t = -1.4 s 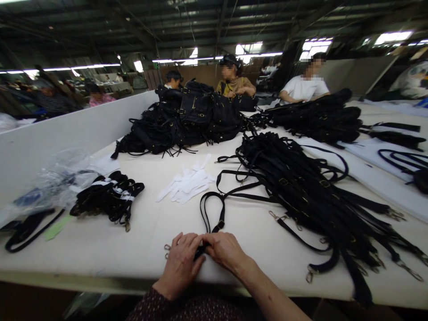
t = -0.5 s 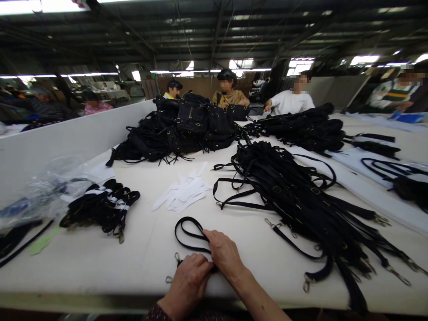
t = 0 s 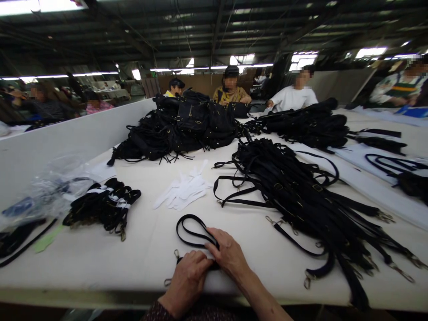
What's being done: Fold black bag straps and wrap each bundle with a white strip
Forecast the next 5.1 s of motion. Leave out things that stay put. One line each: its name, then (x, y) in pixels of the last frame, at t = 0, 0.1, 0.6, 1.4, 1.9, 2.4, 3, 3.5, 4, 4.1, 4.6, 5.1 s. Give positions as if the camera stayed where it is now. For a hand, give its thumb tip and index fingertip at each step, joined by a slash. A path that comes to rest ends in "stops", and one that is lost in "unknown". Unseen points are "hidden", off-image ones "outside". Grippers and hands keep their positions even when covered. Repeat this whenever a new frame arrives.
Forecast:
black bag strap with metal clasps: (203, 243) (208, 244) (214, 240) (215, 243) (211, 237) (205, 234) (192, 235) (190, 234) (190, 242) (191, 242) (188, 246) (191, 243)
left hand: (204, 267)/(214, 263) (203, 267)/(214, 264) (201, 265)/(214, 244) (198, 264)/(211, 251) (191, 257)/(203, 247) (208, 267)/(213, 252) (174, 261)/(178, 255) (180, 251)/(183, 232) (180, 250)/(188, 246) (180, 250)/(188, 246) (165, 259)/(180, 245) (156, 264)/(162, 245)
right hand: (211, 243)/(208, 230) (219, 237)/(216, 226) (226, 243)/(219, 233) (235, 242)/(223, 238) (224, 242)/(216, 240) (229, 246)/(223, 247) (225, 243)/(212, 236) (220, 236)/(213, 235) (213, 238)/(194, 230) (212, 244)/(192, 234) (199, 240)/(197, 242) (203, 238)/(200, 240)

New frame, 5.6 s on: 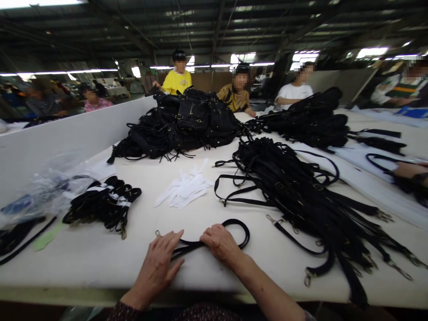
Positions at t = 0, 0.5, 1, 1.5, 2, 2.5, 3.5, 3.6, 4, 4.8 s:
black bag strap with metal clasps: (197, 243) (202, 245) (216, 245) (197, 246) (199, 251) (199, 255) (197, 256) (196, 255) (192, 256) (185, 252)
left hand: (177, 256)/(182, 234) (192, 248)/(197, 245) (201, 263)/(216, 256) (195, 268)/(201, 263) (189, 261)/(190, 260) (188, 263)/(193, 258) (179, 260)/(185, 260) (181, 258)/(186, 259) (184, 258)/(186, 258) (169, 253)/(174, 240)
right hand: (208, 239)/(204, 243) (229, 254)/(229, 261) (224, 243)/(224, 239) (213, 247)/(207, 242) (213, 250)/(206, 248) (209, 252)/(201, 249) (208, 256)/(201, 255) (208, 255)/(202, 253) (198, 271)/(196, 256) (200, 257)/(200, 258)

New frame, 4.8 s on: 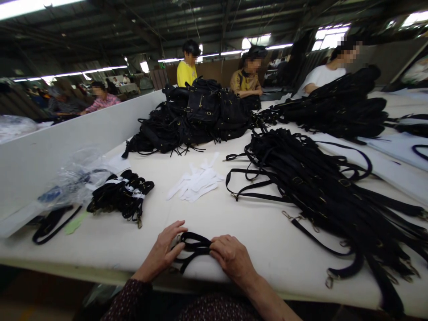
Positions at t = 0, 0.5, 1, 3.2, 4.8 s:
black bag strap with metal clasps: (197, 245) (197, 243) (198, 244) (214, 234) (181, 218)
left hand: (182, 245)/(187, 233) (187, 235)/(190, 227) (183, 241)/(188, 238) unknown
right hand: (213, 250)/(212, 251) (214, 251)/(213, 251) (218, 245)/(216, 246) (219, 223)/(218, 223) (202, 194)/(201, 194)

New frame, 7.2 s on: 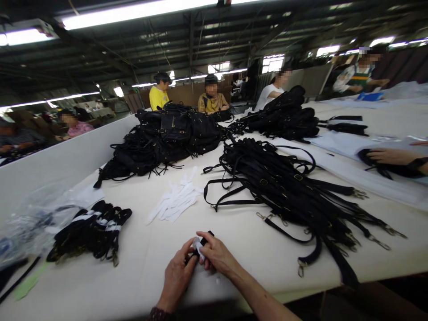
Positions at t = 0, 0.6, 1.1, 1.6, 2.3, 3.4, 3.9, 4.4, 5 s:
black bag strap with metal clasps: (195, 251) (194, 254) (194, 255) (194, 258) (196, 258) hidden hidden (197, 245) (188, 262)
left hand: (193, 256)/(194, 239) (194, 259)/(195, 244) (193, 260)/(195, 248) (195, 262)/(198, 252) (195, 264)/(200, 257) unknown
right hand: (202, 249)/(197, 233) (202, 249)/(196, 233) (200, 250)/(194, 242) (201, 251)/(196, 251) (205, 258)/(195, 249) (200, 253)/(203, 253) (199, 244)/(204, 245) unknown

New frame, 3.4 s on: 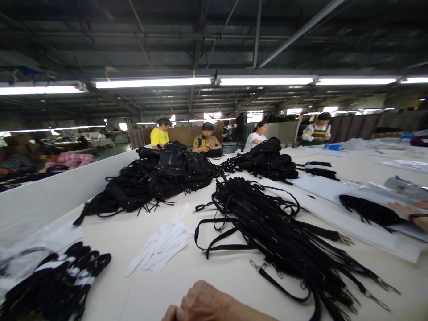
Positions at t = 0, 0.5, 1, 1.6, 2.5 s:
black bag strap with metal clasps: hidden hidden (181, 303) outside (185, 319)
white strip: hidden hidden (183, 305) (178, 301) (194, 304)
right hand: (183, 314)/(187, 314) (183, 301)/(189, 302) unknown

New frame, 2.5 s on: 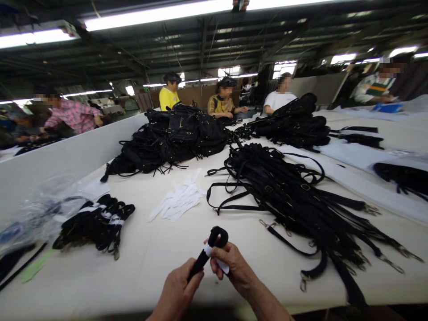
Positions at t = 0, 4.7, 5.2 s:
black bag strap with metal clasps: hidden (292, 192) (285, 181)
right hand: (209, 249)/(205, 247) (295, 192)/(290, 186) (287, 180)/(284, 181)

